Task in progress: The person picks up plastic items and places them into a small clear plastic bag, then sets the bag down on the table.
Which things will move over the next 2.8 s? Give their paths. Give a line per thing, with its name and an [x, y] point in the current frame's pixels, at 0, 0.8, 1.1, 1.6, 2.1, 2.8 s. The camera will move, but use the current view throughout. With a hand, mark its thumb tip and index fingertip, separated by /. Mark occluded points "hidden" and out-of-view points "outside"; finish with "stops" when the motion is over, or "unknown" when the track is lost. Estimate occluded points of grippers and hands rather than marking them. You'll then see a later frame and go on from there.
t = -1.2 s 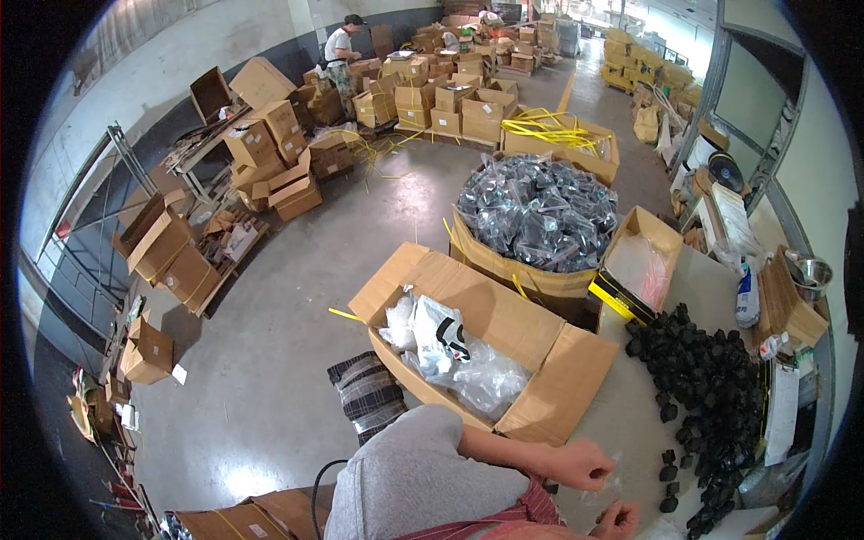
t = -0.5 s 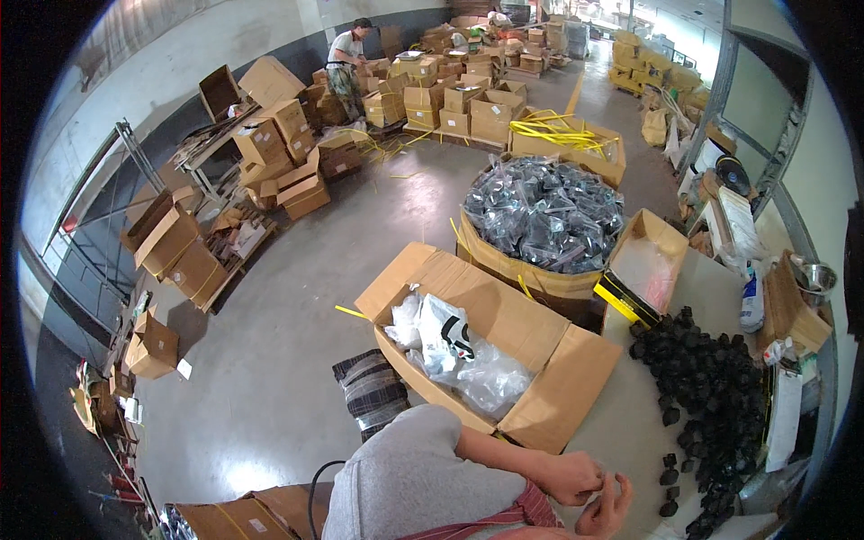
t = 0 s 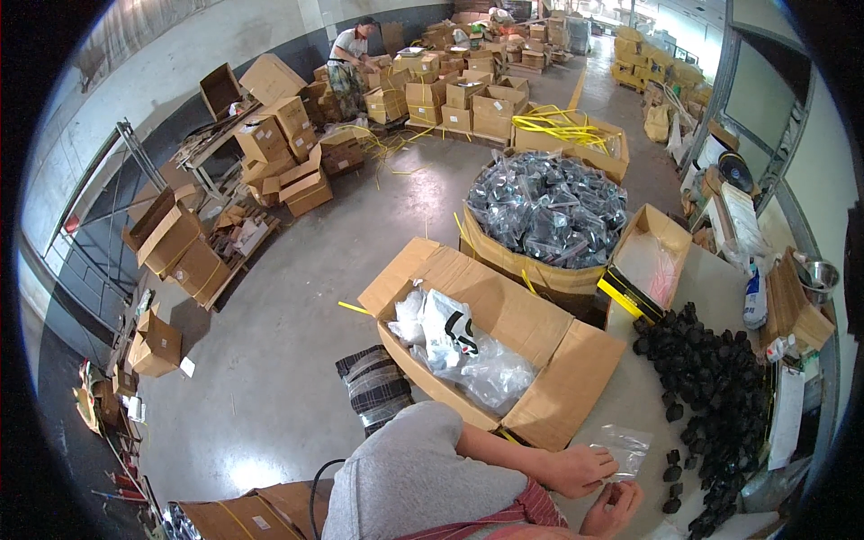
small clear plastic bag: [620, 452] [622, 462] [648, 420] [645, 428] [642, 434] [613, 443]
pair of black plastic parts: [672, 466] [672, 466] [672, 466] [672, 466] [672, 466] [643, 492]
left hand: [596, 484]/[605, 472] [592, 475]/[608, 461] [612, 425]/[619, 412] [609, 466]/[614, 458] [613, 444]/[614, 440] [590, 461]/[598, 462]
right hand: [612, 487]/[619, 485] [617, 497]/[629, 490] [652, 467]/[675, 454] [658, 467]/[675, 452] [637, 510]/[674, 499] [609, 491]/[641, 483]

